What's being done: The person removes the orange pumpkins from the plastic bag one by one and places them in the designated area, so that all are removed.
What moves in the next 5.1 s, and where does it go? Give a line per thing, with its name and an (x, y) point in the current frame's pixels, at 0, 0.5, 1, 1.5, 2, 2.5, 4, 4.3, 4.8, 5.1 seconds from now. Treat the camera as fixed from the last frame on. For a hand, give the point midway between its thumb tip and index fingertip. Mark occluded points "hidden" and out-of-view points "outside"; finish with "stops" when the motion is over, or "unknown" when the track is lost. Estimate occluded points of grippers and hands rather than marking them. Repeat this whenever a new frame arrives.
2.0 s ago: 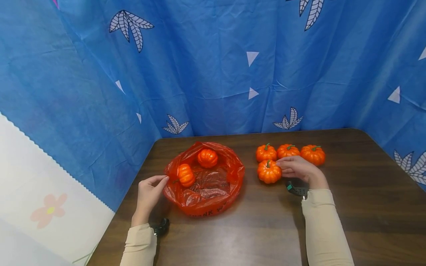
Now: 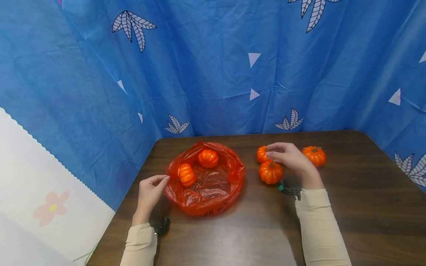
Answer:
right hand: (267, 152) (252, 151) (235, 153) (219, 154) (210, 150) (208, 150) (208, 160) (208, 160) stops

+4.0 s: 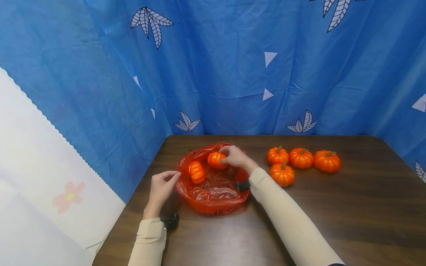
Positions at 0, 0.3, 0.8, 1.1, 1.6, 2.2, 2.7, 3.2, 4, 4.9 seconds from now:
small orange pumpkin: (218, 160) (217, 161) (216, 161) (215, 163) (211, 164) (211, 167) (221, 168) (229, 171) (238, 176) (263, 167)
right hand: (218, 158) (218, 159) (218, 160) (216, 161) (213, 162) (214, 165) (225, 169) (234, 172) (242, 177) (269, 168)

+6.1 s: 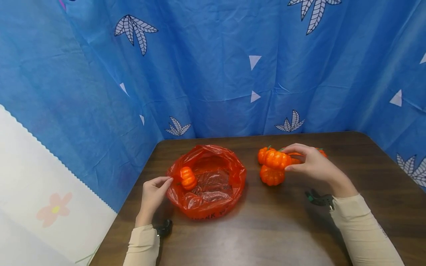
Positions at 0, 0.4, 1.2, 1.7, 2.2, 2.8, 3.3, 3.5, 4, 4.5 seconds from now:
small orange pumpkin: (277, 160) (287, 157) (295, 163) (297, 168) (297, 171) (296, 173) (300, 176) stops
right hand: (284, 161) (294, 158) (303, 163) (303, 167) (303, 172) (304, 171) (306, 171) (305, 171) (289, 169) (261, 165)

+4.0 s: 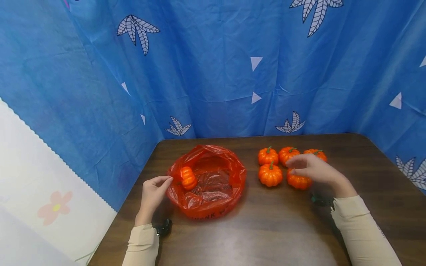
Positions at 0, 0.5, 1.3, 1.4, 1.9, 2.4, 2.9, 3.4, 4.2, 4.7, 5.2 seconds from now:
right hand: (289, 170) (262, 166) (221, 162) (218, 162) (202, 166) (193, 169) (188, 173) (185, 176) (187, 176) (189, 177) (193, 177)

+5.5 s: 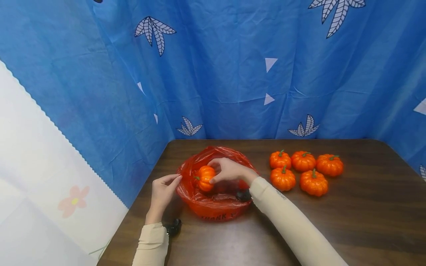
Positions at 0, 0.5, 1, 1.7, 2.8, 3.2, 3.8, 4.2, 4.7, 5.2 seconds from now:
small orange pumpkin: (206, 179) (207, 173) (210, 173) (216, 176) (225, 179) (231, 180) (243, 176) (248, 177) (259, 177) (267, 176)
right hand: (207, 176) (210, 171) (214, 170) (221, 173) (231, 177) (237, 177) (249, 174) (255, 175) (267, 176) (275, 175)

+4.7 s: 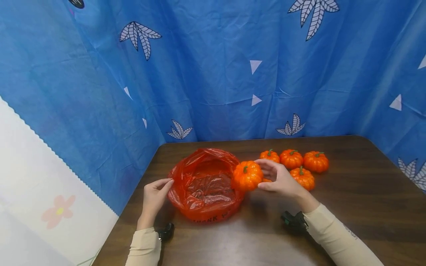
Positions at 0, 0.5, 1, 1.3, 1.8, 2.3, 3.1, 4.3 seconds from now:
small orange pumpkin: (248, 176) (255, 174) (262, 173) (268, 173) (282, 173) (299, 171) (331, 165) (333, 180)
right hand: (255, 174) (263, 173) (271, 173) (277, 172) (292, 172) (309, 173) (342, 169) (344, 181)

